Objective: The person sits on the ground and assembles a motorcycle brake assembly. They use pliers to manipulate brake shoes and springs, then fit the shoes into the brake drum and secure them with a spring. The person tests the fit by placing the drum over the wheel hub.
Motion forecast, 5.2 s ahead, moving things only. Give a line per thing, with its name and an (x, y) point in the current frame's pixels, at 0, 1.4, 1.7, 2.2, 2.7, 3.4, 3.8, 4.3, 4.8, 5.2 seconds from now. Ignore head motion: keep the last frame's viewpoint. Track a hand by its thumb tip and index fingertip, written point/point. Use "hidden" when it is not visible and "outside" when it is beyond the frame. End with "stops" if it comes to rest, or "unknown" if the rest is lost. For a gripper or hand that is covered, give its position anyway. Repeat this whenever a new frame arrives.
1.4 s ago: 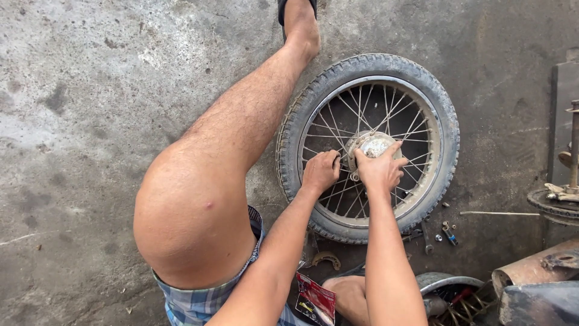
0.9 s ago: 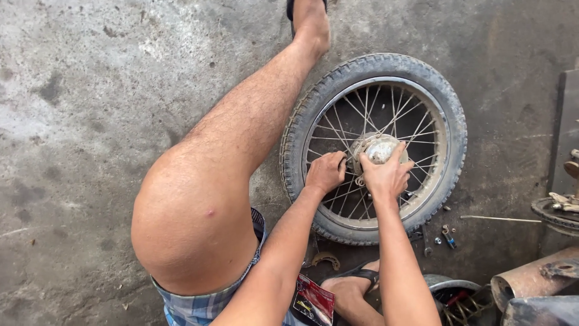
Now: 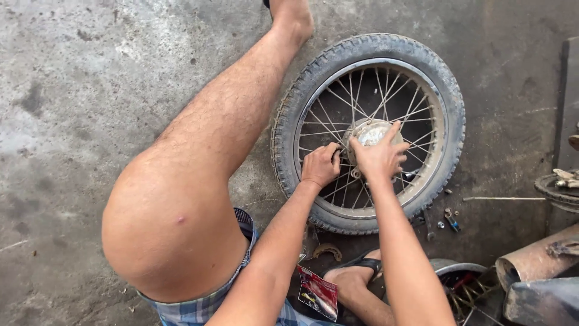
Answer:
round metal brake backing plate: (376, 140) (372, 136) (407, 142) (432, 186) (436, 195) (451, 203) (451, 218) (419, 212) (414, 191) (376, 154)
pair of silver brake shoes with springs: hidden hidden (395, 139) (427, 175) (427, 187) (444, 191) (434, 208) (415, 207) (402, 185) (361, 147)
left hand: (337, 154)/(338, 150) (336, 151)/(338, 146) (336, 155)/(337, 151) (366, 172)/(365, 165) (407, 184)/(410, 165) (438, 207)/(446, 164) (427, 138)/(422, 127) (428, 143)/(445, 106) (329, 121)/(326, 113) (330, 143)/(336, 132)
right hand: (352, 139)/(399, 122) (355, 162)/(366, 116) (382, 155)/(420, 116) (456, 188)/(446, 168) (466, 207)/(452, 178) (472, 210)/(461, 180) (441, 228)/(458, 172) (424, 218)/(433, 174) (414, 189)/(434, 158) (354, 163)/(392, 128)

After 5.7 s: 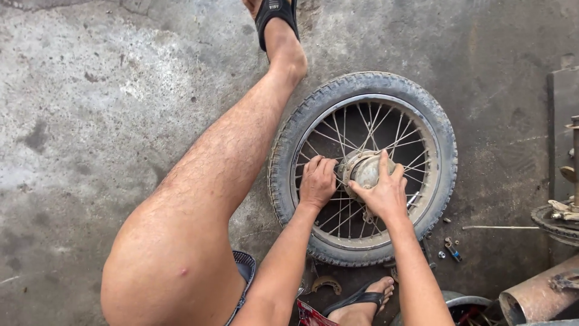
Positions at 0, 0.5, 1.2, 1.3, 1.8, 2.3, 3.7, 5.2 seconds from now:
round metal brake backing plate: (373, 175) (370, 167) (371, 163) (370, 164) (369, 166) (366, 165) (368, 162) (402, 220)
left hand: (331, 170)/(337, 160) (334, 166)/(336, 156) (334, 162)/(335, 156) (335, 163)/(336, 156) (334, 165)/(336, 160) (330, 166)/(333, 159) (333, 163)/(336, 155) (350, 169)/(352, 158)
right hand: (349, 185)/(385, 152) (347, 165)/(390, 147) (350, 154)/(393, 149) (351, 155)/(393, 150) (350, 161)/(387, 148) (346, 164)/(379, 144) (349, 181)/(361, 139) (375, 234)/(411, 207)

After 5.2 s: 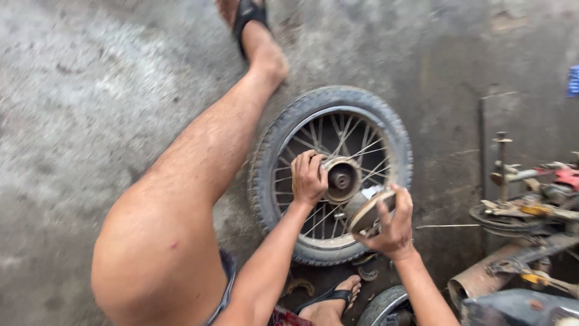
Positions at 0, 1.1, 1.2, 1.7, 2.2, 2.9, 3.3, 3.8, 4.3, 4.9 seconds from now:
round metal brake backing plate: (374, 212) outside outside (436, 324) (406, 323) outside outside (381, 319) (387, 310) outside
pair of silver brake shoes with springs: (361, 203) outside (462, 325) (433, 322) (403, 323) outside (376, 324) (363, 309) (362, 288) (316, 253)
left hand: (328, 169)/(329, 160) (489, 307)/(495, 313) (481, 287)/(471, 295) outside/(438, 322) outside outside outside/(379, 295) (368, 303)/(367, 297) (365, 289)/(361, 279) (307, 250)/(310, 244)
right hand: (350, 227)/(381, 199) (408, 319)/(444, 322) outside/(494, 310) outside/(469, 289) outside/(426, 290) outside/(402, 325) outside/(403, 302) outside/(399, 288) outside/(407, 280) outside/(429, 292)

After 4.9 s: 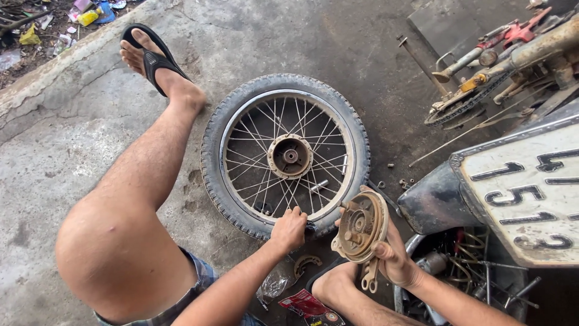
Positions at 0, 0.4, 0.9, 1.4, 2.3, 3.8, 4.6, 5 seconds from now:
round metal brake backing plate: (362, 226) (374, 227) (377, 231) (375, 246) (369, 248) (364, 232) (361, 238) (367, 233)
left hand: (297, 229)/(299, 223) (325, 225)/(304, 201) (341, 225)/(344, 215) (336, 232)/(341, 222) (332, 236)/(339, 232) (339, 223)/(340, 228) (327, 201)/(324, 211) (321, 201)/(319, 207)
right hand: (372, 248)/(364, 189) (412, 221)/(362, 199) (429, 215)/(362, 206) (408, 252)/(375, 230) (390, 241)/(363, 236) (376, 236)/(362, 199) (374, 254)/(357, 197) (385, 237)/(359, 204)

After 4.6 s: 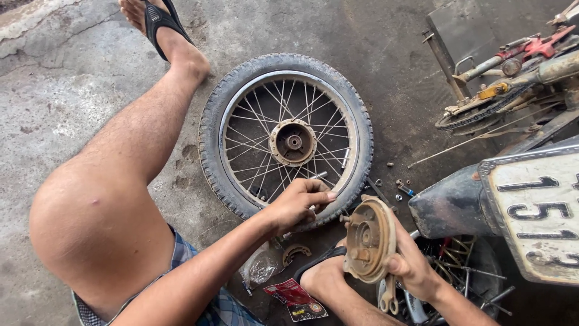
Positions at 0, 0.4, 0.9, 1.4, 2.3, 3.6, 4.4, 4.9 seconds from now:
round metal brake backing plate: (369, 240) (376, 235) (379, 231) (373, 225) (368, 230) (366, 225) (373, 226) (366, 222)
left hand: (334, 198)/(329, 208) (328, 197)/(324, 203) (323, 213)/(318, 217) (307, 226)/(299, 225) (332, 201)/(328, 209) (333, 207)/(334, 208) (311, 191)/(315, 195) (317, 207)/(338, 180)
right hand: (386, 258)/(366, 197) (397, 243)/(367, 205) (410, 229)/(369, 200) (400, 224)/(363, 205) (394, 226)/(359, 206) (391, 216)/(352, 213) (401, 220)/(363, 204) (395, 213)/(355, 207)

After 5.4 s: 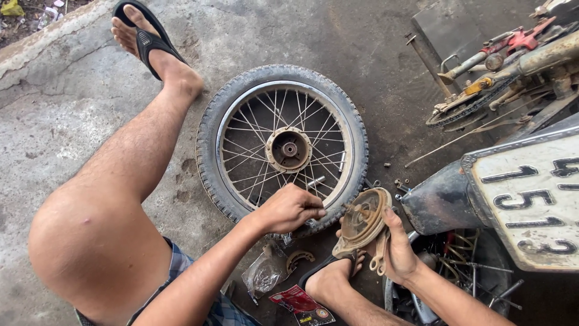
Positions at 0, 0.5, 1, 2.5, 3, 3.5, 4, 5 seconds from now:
round metal brake backing plate: (365, 218) (355, 232) (361, 222) (355, 226) (350, 216) (330, 201) (310, 170) (283, 164)
pair of silver brake shoes with springs: (294, 233) (294, 233) (294, 233) (294, 233) (294, 233) (294, 233) (294, 233) (299, 212)
left hand: (325, 207)/(316, 215) (310, 185)/(309, 189) (302, 197)/(296, 208) (256, 148)/(245, 118) (330, 201)/(342, 206) (325, 193)/(321, 177) (310, 168)/(305, 149) (288, 169)/(281, 153)
right hand: (387, 211)/(352, 206) (380, 220)/(343, 214) (387, 213)/(349, 205) (375, 213)/(340, 214) (376, 205)/(344, 198) (366, 185)/(328, 200) (353, 188)/(341, 197) (312, 225)/(308, 211)

